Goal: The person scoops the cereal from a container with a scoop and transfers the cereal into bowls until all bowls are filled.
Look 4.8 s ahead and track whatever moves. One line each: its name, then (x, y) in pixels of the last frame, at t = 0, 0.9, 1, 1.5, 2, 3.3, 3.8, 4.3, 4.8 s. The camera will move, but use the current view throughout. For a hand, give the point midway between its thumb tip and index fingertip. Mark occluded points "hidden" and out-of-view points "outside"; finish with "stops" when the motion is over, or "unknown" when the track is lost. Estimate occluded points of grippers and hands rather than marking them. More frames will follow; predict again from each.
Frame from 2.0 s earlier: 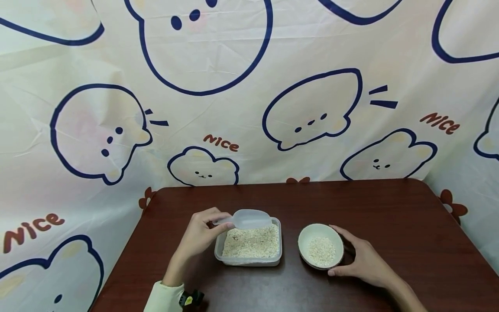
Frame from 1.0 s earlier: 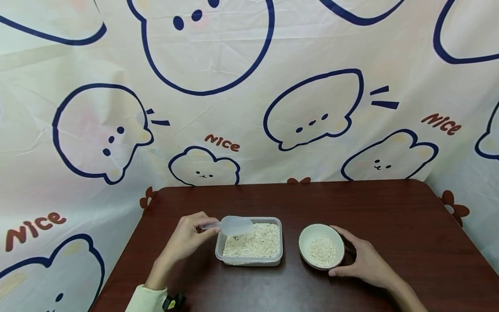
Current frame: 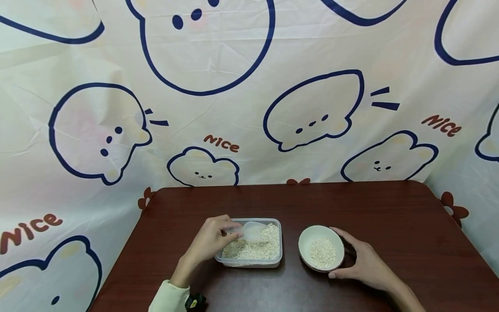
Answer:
translucent plastic scoop: (249, 231) (255, 234) (256, 234) (253, 234) (249, 232) (260, 225) (277, 227) (288, 230) (300, 237)
left hand: (238, 232) (244, 236) (245, 236) (243, 236) (236, 235) (246, 227) (264, 228) (275, 231) (288, 236)

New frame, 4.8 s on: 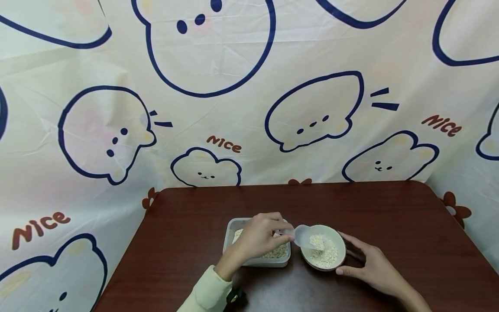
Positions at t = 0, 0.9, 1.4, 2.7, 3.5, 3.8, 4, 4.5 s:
translucent plastic scoop: (302, 236) (304, 233) (288, 224) (236, 224) (242, 231) (247, 233) (250, 234) (253, 236)
left hand: (290, 235) (292, 233) (272, 224) (221, 227) (232, 231) (238, 234) stops

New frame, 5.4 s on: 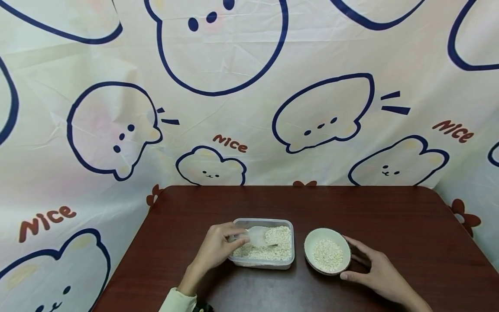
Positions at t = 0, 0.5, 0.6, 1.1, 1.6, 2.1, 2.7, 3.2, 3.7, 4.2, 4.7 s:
translucent plastic scoop: (255, 236) (251, 232) (249, 231) (250, 225) (272, 225) (298, 230) (308, 236) (309, 236) (305, 229) (285, 218) (255, 218)
left hand: (244, 238) (237, 236) (236, 234) (237, 229) (259, 227) (286, 230) (296, 234) (298, 233) (291, 228) (266, 218) (238, 220)

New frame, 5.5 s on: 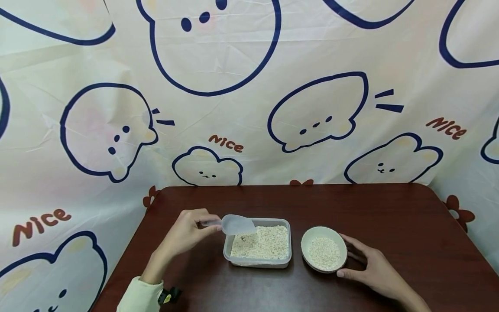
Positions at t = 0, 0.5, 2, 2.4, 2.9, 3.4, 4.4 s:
translucent plastic scoop: (232, 224) (233, 229) (252, 240) (255, 242) (254, 242) (249, 237) (251, 227)
left hand: (217, 227) (219, 230) (244, 241) (247, 242) (244, 242) (238, 239) (237, 229)

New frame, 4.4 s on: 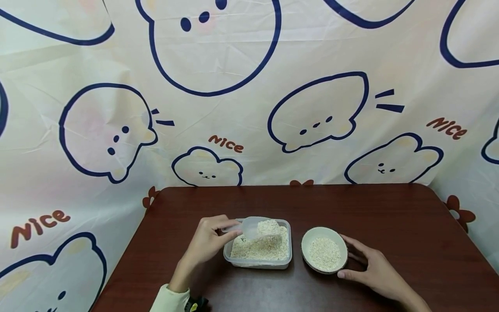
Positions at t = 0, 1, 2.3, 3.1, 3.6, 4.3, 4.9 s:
translucent plastic scoop: (251, 228) (292, 230) (306, 235) (298, 227) (275, 219) (247, 221) (238, 228)
left hand: (237, 230) (280, 228) (294, 231) (284, 226) (259, 221) (231, 225) (223, 231)

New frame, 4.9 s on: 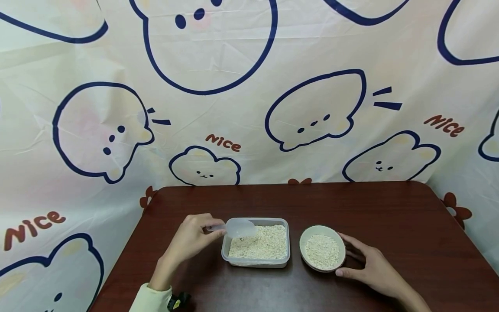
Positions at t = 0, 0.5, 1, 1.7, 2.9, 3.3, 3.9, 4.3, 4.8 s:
translucent plastic scoop: (235, 228) (240, 231) (250, 233) (257, 234) (253, 233) (248, 229) (248, 225) (250, 224) (272, 225)
left hand: (221, 230) (228, 232) (240, 234) (246, 237) (242, 235) (236, 232) (235, 229) (236, 227) (259, 227)

